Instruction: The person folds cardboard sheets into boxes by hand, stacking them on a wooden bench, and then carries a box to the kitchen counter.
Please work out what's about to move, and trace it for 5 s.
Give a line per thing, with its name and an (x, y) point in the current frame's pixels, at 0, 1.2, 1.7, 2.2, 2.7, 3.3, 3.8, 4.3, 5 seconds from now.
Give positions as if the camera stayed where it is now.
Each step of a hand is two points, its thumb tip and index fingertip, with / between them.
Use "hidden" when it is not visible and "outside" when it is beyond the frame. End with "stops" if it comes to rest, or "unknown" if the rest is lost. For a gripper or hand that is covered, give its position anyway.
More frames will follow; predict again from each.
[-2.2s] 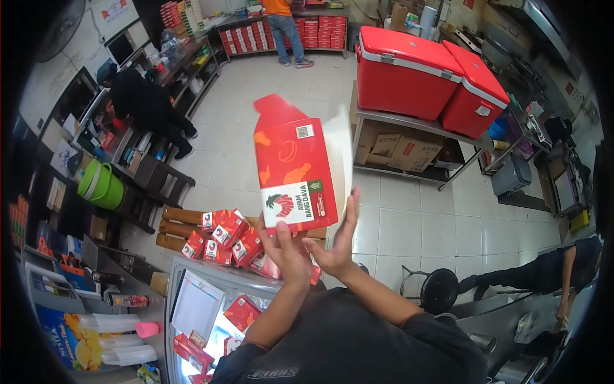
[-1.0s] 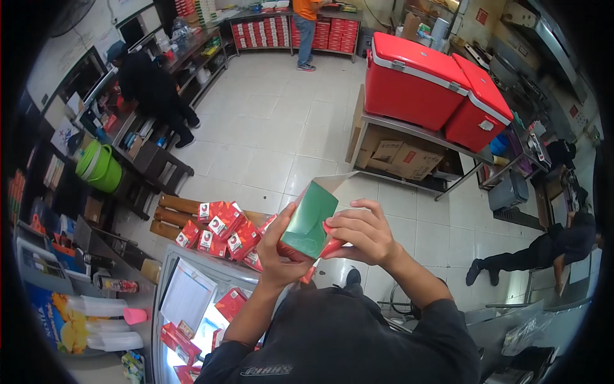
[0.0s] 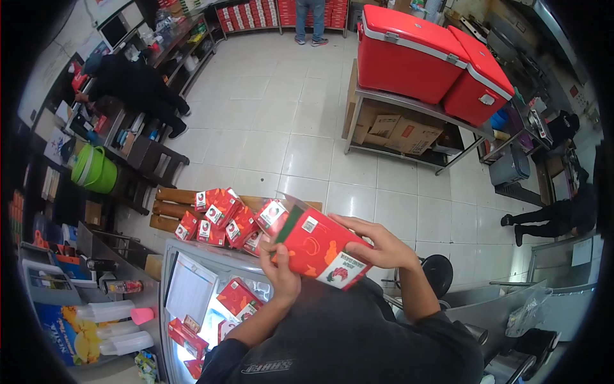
red cardboard takeaway box: (321, 248) (325, 275) (316, 234) (305, 243) (284, 235) (290, 235) (291, 222) (322, 252) (319, 262)
left hand: (281, 249)/(276, 245) (297, 258)/(300, 255) (302, 256)/(301, 252) (298, 224)/(296, 206) (259, 208)/(254, 198) (253, 217)/(253, 211) (285, 229)/(280, 218) (295, 226)/(299, 227) (296, 250)/(304, 235)
right hand: (348, 245)/(335, 215) (347, 251)/(345, 251) (355, 211)/(347, 205) (310, 223)/(304, 196) (308, 271)/(290, 246) (309, 249)/(306, 239) (300, 242)/(299, 234) (320, 217)/(319, 202) (319, 270)/(313, 237)

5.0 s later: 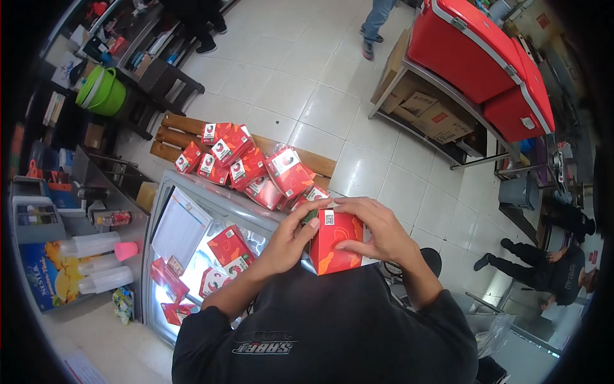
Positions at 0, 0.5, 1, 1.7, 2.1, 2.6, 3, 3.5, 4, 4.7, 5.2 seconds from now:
red cardboard takeaway box: (341, 240) (336, 240) (346, 249) (354, 245) (378, 199) (394, 79) (335, 23) outside outside outside outside
left hand: (318, 220)/(330, 203) (314, 219)/(325, 204) (324, 226)/(334, 212) (326, 245)/(331, 216) (344, 205)/(353, 200) (412, 106)/(405, 103) (363, 38)/(356, 37) outside outside outside outside
right hand: (338, 248)/(341, 210) (329, 250)/(339, 208) (342, 268)/(336, 228) (359, 282)/(360, 265) (383, 217)/(380, 206) (426, 96)/(423, 75) (357, 30)/(355, 19) outside outside outside outside

